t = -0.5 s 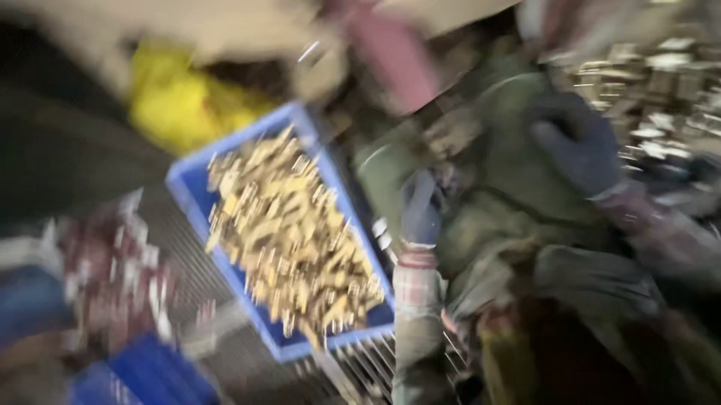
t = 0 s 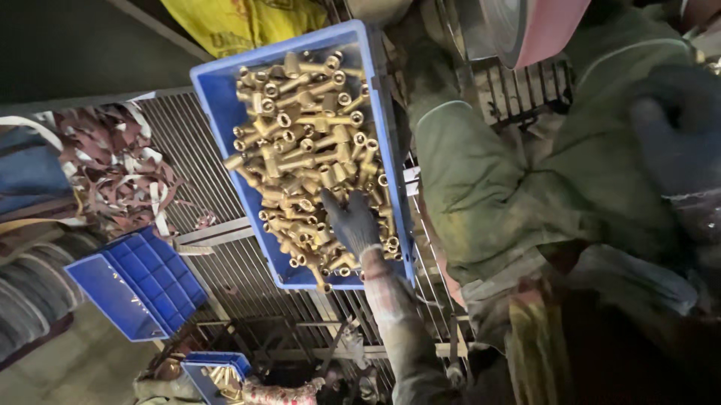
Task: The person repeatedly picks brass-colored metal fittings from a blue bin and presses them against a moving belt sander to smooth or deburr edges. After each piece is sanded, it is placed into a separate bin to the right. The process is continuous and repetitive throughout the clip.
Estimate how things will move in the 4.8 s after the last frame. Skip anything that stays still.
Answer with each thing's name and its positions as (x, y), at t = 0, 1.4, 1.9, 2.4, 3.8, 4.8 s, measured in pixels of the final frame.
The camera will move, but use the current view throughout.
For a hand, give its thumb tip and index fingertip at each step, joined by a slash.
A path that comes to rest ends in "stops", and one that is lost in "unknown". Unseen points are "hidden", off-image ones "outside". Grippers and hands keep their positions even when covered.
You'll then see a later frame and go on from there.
brass T-shaped fitting: hidden (547, 161) (535, 93) (521, 91) (538, 92) (537, 88)
brass T-shaped fitting: hidden hidden (546, 162) (530, 155) (548, 159) (544, 149)
left hand: (350, 191)/(331, 185) (525, 171)/(525, 141) (528, 88)/(533, 86) (515, 85)/(515, 90) (526, 90)/(524, 93) (526, 87)/(514, 96)
right hand: (640, 111)/(643, 99) (524, 196)/(521, 161) (523, 138)/(526, 127) (513, 135)/(519, 124) (528, 135)/(531, 125) (522, 133)/(525, 123)

